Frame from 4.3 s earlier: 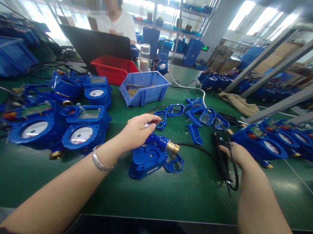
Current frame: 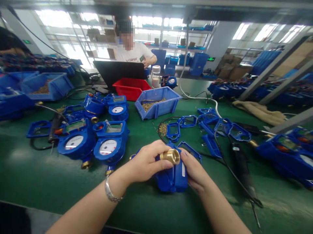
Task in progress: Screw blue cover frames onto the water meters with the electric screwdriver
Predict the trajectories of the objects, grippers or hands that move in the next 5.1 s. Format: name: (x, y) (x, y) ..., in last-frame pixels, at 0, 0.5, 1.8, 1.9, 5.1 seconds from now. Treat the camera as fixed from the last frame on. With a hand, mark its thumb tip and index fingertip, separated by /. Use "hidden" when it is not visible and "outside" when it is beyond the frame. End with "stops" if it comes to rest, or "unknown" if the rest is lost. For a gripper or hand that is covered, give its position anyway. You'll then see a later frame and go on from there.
blue water meter: (170, 169) (167, 167) (172, 178) (171, 178) (172, 164)
left hand: (176, 163)/(176, 157) (164, 165)/(166, 160) (153, 209)/(159, 210) (154, 207)/(160, 208) unknown
right hand: (179, 151)/(172, 150) (171, 146)/(169, 149) (186, 164)/(176, 158) (186, 165)/(176, 158) (160, 182)/(173, 164)

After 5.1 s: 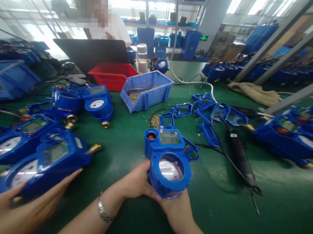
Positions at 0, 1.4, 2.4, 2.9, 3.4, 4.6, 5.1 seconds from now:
blue water meter: (166, 162) (164, 165) (173, 190) (158, 195) (143, 187) hidden hidden
blue water meter: (284, 140) (284, 140) (284, 140) (284, 140) (284, 140) (284, 140) (296, 171)
right hand: (153, 186)/(167, 161) (181, 141)/(170, 141) (183, 203)/(184, 156) (183, 203)/(183, 196) (168, 208)/(167, 184) (218, 179)/(223, 140) outside/(311, 171)

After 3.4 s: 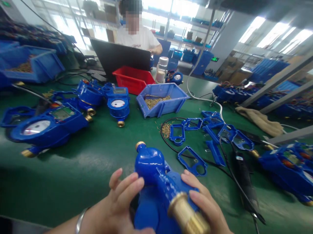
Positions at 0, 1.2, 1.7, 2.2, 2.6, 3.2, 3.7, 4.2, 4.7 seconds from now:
blue water meter: (161, 192) hidden hidden (101, 136) stops
blue water meter: (290, 173) (290, 173) (292, 203) (312, 226) (205, 209) (164, 185) (169, 186) (165, 179) (165, 179)
blue cover frame: (192, 161) (192, 161) (192, 161) (192, 161) (192, 161) (192, 161) (202, 168) (240, 221) (249, 225)
right hand: (183, 216)/(191, 194) (241, 197)/(247, 163) outside/(312, 207) outside (234, 217)/(223, 187) (196, 170)/(201, 162) (215, 167)/(208, 162) (259, 224)/(256, 214) (270, 224)/(267, 215)

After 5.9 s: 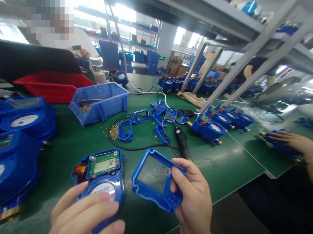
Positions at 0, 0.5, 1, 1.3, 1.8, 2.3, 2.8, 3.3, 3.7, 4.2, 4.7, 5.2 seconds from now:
blue water meter: (100, 182) (100, 182) (100, 182) (100, 182) (113, 188) (111, 187) (113, 188) (114, 186) (116, 187) (114, 184) (112, 168) (112, 174)
blue cover frame: (156, 179) (153, 180) (130, 189) (125, 183) (88, 160) (86, 161) (91, 162) (96, 162) (99, 162) (99, 162) (94, 202) (99, 208)
right hand: (173, 166)/(172, 162) (167, 167)/(165, 163) (169, 191)/(155, 164) (112, 211)/(137, 158) (105, 170)/(93, 144) (103, 169)/(83, 150) (105, 171)/(88, 152) (105, 142)/(110, 142) (110, 142)/(108, 150) (111, 141)/(109, 151) (113, 181)/(104, 142) (121, 185)/(105, 167)

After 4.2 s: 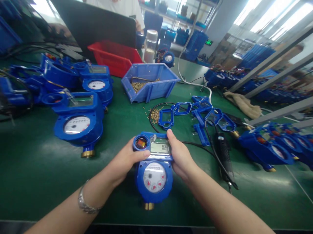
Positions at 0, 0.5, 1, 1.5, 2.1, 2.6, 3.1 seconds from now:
blue water meter: (154, 166) (159, 153) (151, 156) (151, 160) (150, 161) (148, 156) (137, 145)
blue cover frame: (154, 146) (161, 184) (153, 185) hidden hidden hidden hidden
left hand: (154, 150)/(152, 138) (142, 162)/(150, 135) (136, 149)/(141, 146) (144, 161)/(149, 158) (144, 160)/(150, 155) (144, 153)/(151, 151) (128, 140)/(131, 143)
right hand: (165, 129)/(158, 137) (171, 170)/(173, 132) (168, 173)/(168, 156) (181, 173)/(174, 163) (155, 170)/(153, 170) (144, 161)/(144, 160) (156, 114)/(157, 112)

